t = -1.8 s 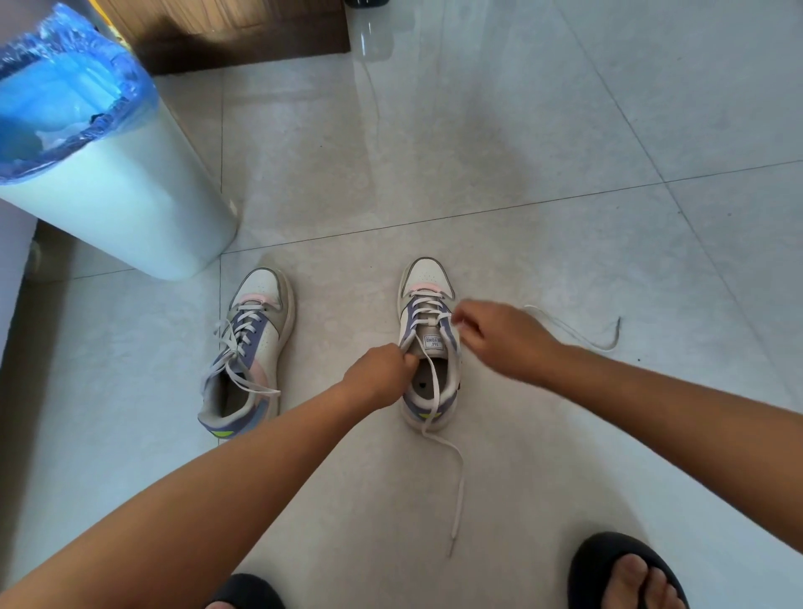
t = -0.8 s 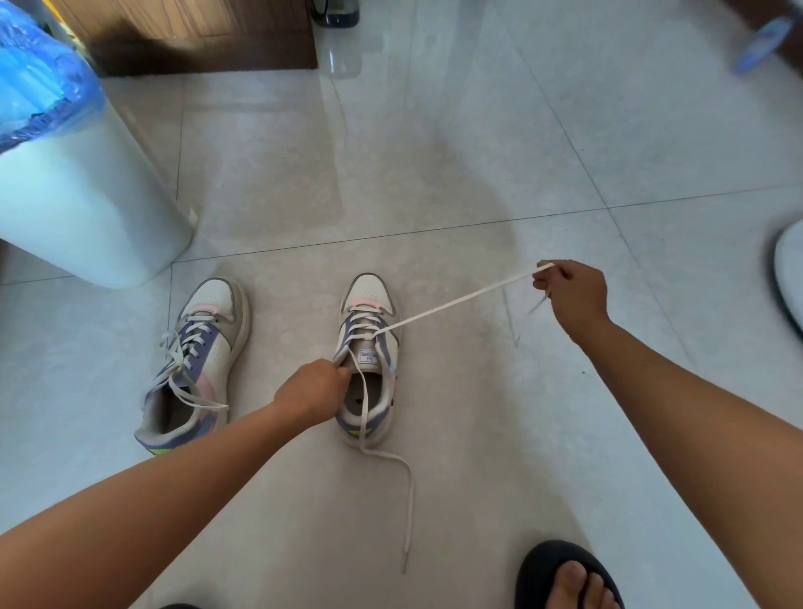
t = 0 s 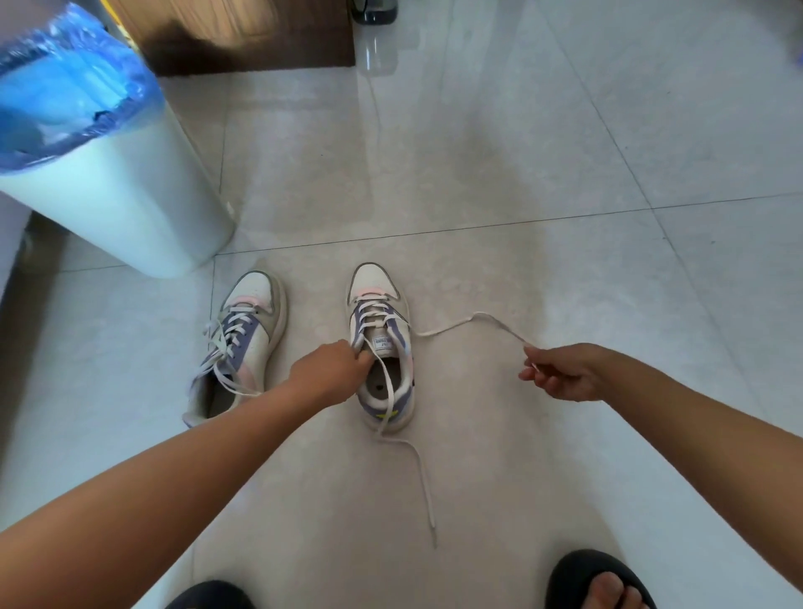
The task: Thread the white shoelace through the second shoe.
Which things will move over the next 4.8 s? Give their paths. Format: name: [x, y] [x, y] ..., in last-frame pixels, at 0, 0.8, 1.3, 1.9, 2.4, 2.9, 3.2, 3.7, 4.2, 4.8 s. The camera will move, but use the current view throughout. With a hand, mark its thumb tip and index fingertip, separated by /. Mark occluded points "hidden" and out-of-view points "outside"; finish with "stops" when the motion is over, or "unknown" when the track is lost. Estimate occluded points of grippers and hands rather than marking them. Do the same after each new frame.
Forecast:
white shoelace: [380, 326] [388, 321] [392, 321] [393, 318] [392, 322] [386, 339] [386, 339] [394, 321] [396, 319] [387, 340]
left hand: [367, 349]/[350, 366] [382, 329]/[388, 329] [384, 329]/[389, 328] [385, 328]/[388, 325] [378, 324]/[381, 328] [352, 417]/[347, 424] [336, 420]/[333, 435] [391, 340]/[384, 335] [379, 351]/[382, 344] [373, 418]/[355, 423]
right hand: [523, 352]/[530, 367] [397, 328]/[404, 318] [398, 328]/[395, 318] [398, 330]/[390, 322] [402, 346]/[399, 328] [403, 351]/[423, 335] [396, 320]/[403, 318] [416, 305]/[413, 310] [415, 330]/[425, 320] [404, 344]/[425, 334]

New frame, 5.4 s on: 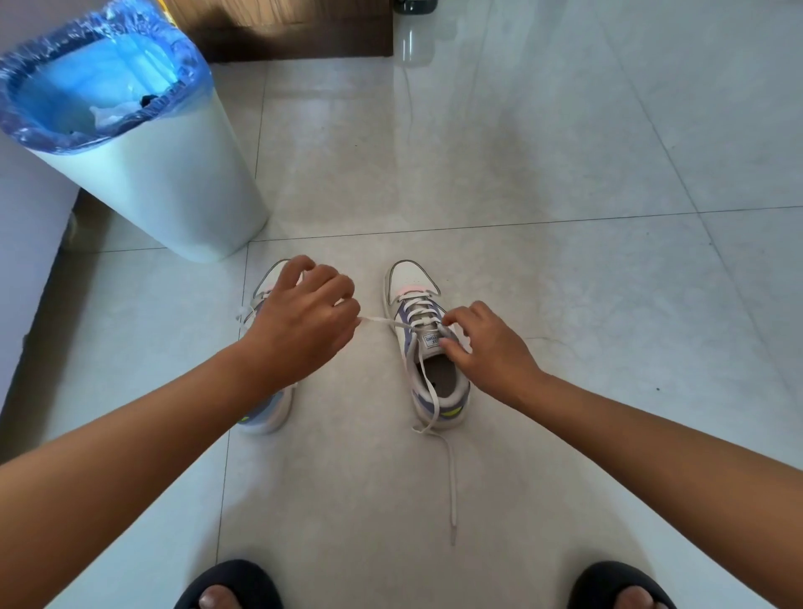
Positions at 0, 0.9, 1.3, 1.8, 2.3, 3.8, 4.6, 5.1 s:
white shoelace: [417, 326] [413, 320] [422, 309] [424, 312] [415, 327] [410, 333] [419, 351] [422, 354]
left hand: [352, 305]/[333, 316] [411, 303]/[416, 330] [359, 262]/[363, 282] [248, 231]/[262, 228] [394, 333]/[392, 331] [409, 341]/[403, 339] [414, 357]/[404, 363] [419, 365]/[409, 386]
right hand: [442, 334]/[444, 320] [416, 303]/[416, 305] [435, 283]/[440, 296] [445, 283]/[448, 293] [428, 326]/[427, 328] [415, 348]/[417, 338] outside/[562, 589] outside

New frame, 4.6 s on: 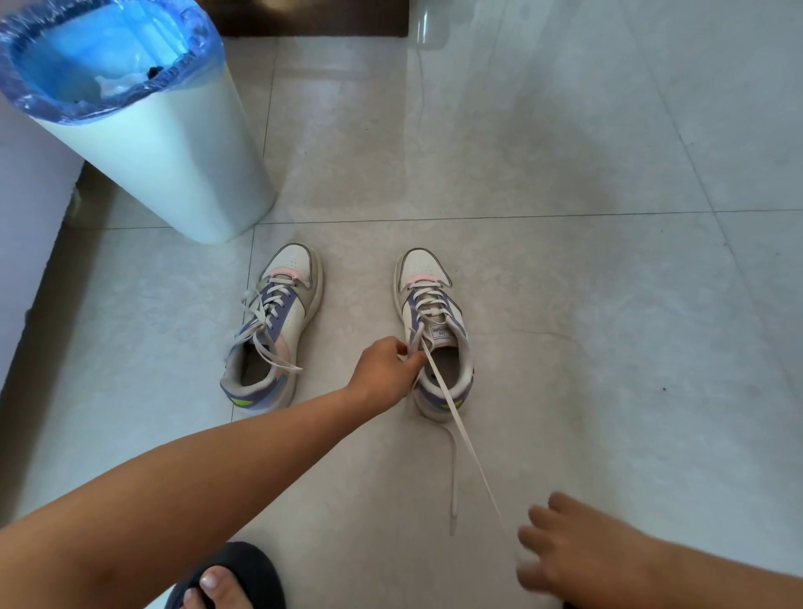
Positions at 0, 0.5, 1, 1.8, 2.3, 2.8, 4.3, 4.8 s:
white shoelace: [427, 342] [431, 345] [422, 350] [435, 336] [452, 312] [440, 318] [455, 320] [454, 320]
left hand: [421, 347]/[410, 353] [426, 355]/[415, 377] [414, 362]/[415, 375] [399, 340]/[410, 353] [435, 333]/[429, 336] [410, 339]/[401, 343] [447, 342]/[457, 348] [447, 337]/[454, 343]
right hand: outside/[564, 583] outside/[449, 606] [432, 356]/[434, 368] [495, 298]/[491, 312] [585, 270]/[582, 281] [602, 323]/[613, 354] [475, 329]/[486, 316] [462, 333]/[471, 325]

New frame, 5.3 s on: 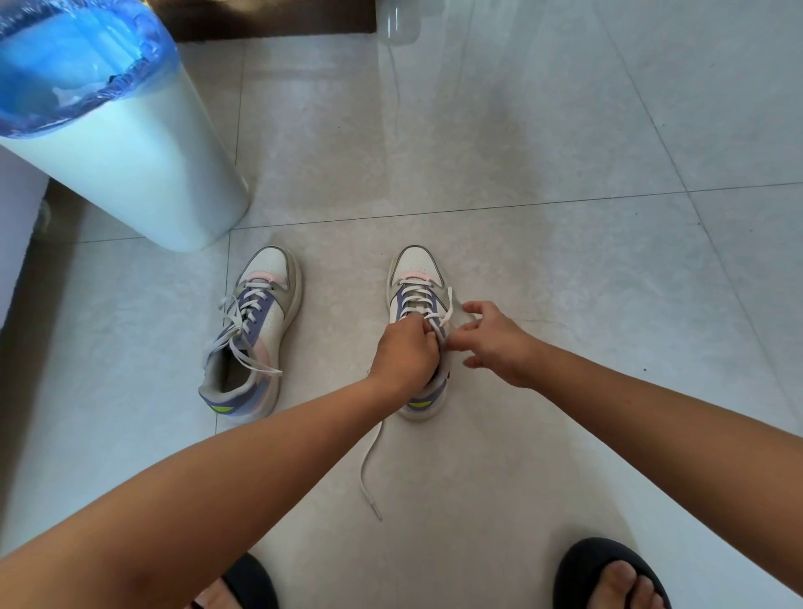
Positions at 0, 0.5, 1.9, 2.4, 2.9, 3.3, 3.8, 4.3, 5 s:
white and purple sneaker: [420, 323] [409, 333] [413, 335] [413, 335] [411, 336] [414, 337] [419, 338] [424, 346] [427, 347]
white shoelace: [427, 313] [415, 339] [417, 331] [417, 330] [409, 318] [413, 327] [418, 323] stops
left hand: [424, 329]/[424, 339] [326, 441]/[341, 449] [414, 355]/[399, 361] [404, 446]/[381, 447] [379, 294]/[373, 299] [397, 295]/[398, 301] [394, 301]/[393, 305] [408, 315]/[395, 324] [397, 317]/[398, 334]
right hand: [435, 349]/[453, 311] [423, 357]/[447, 337] [462, 328]/[466, 328] [433, 352]/[455, 344] [434, 296]/[430, 299] [420, 292]/[422, 297] [440, 312]/[440, 307] [417, 317]/[433, 333] [430, 304]/[443, 322]

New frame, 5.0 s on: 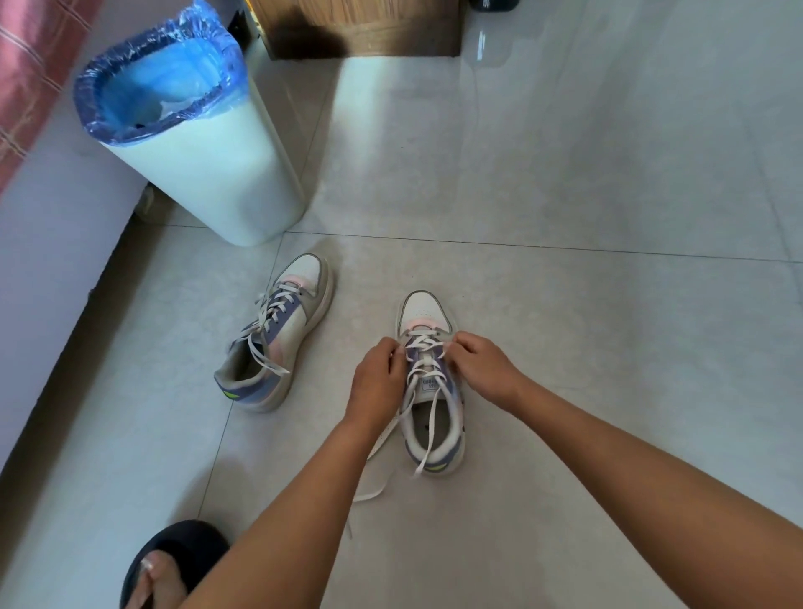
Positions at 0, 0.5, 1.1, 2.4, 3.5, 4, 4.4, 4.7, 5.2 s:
left hand: [405, 344]/[403, 360] [405, 340]/[400, 351] [338, 361]/[325, 378] [429, 343]/[412, 359] [427, 357]/[418, 372] [399, 345]/[393, 367] [428, 336]/[419, 353] [430, 336]/[424, 350] [417, 330]/[413, 344]
right hand: [441, 337]/[450, 358] [441, 338]/[445, 356] [434, 356]/[442, 371] [444, 349]/[450, 363] [438, 359]/[445, 380] [469, 367]/[462, 383] [448, 339]/[456, 363] [442, 331]/[447, 357] [458, 345]/[460, 356]

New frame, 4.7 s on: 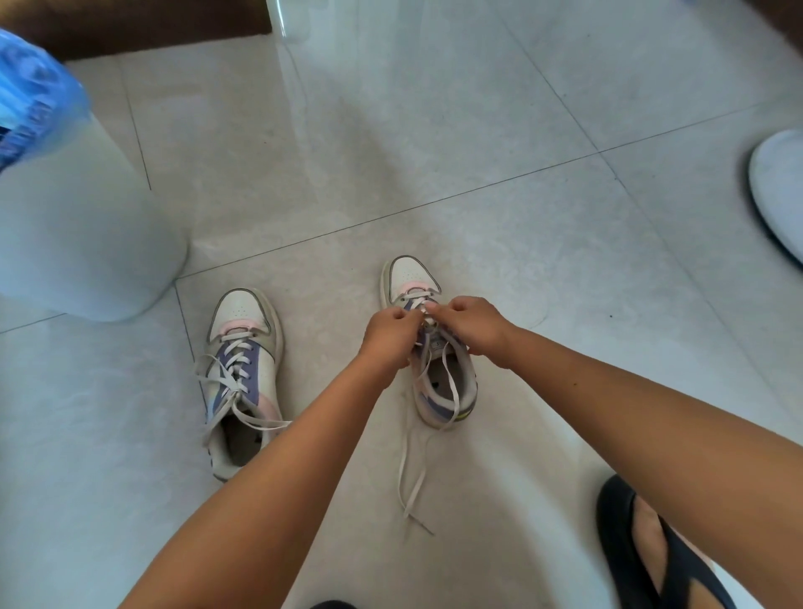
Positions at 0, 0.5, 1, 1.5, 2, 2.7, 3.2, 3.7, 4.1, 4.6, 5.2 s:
white shoelace: [429, 321] [429, 327] [425, 331] [428, 320] [426, 327] [419, 330] [424, 332] [426, 330] [425, 328] [433, 338] [466, 359]
left hand: [415, 312]/[419, 327] [400, 313]/[403, 327] [413, 314]/[410, 315] [418, 326]/[413, 328] [411, 330]/[407, 339] [412, 318]/[398, 331] [407, 316]/[402, 350] [386, 336]/[394, 344] [391, 343]/[399, 351] [413, 372]/[415, 296] [443, 366]/[430, 304]
right hand: [427, 302]/[444, 322] [443, 308]/[451, 316] [428, 310]/[425, 314] [435, 336]/[451, 339] [433, 318]/[435, 332] [414, 317]/[431, 327] [428, 313]/[447, 335] [449, 319]/[455, 326] [451, 309]/[457, 313] [438, 375]/[448, 380] [488, 410]/[497, 428]

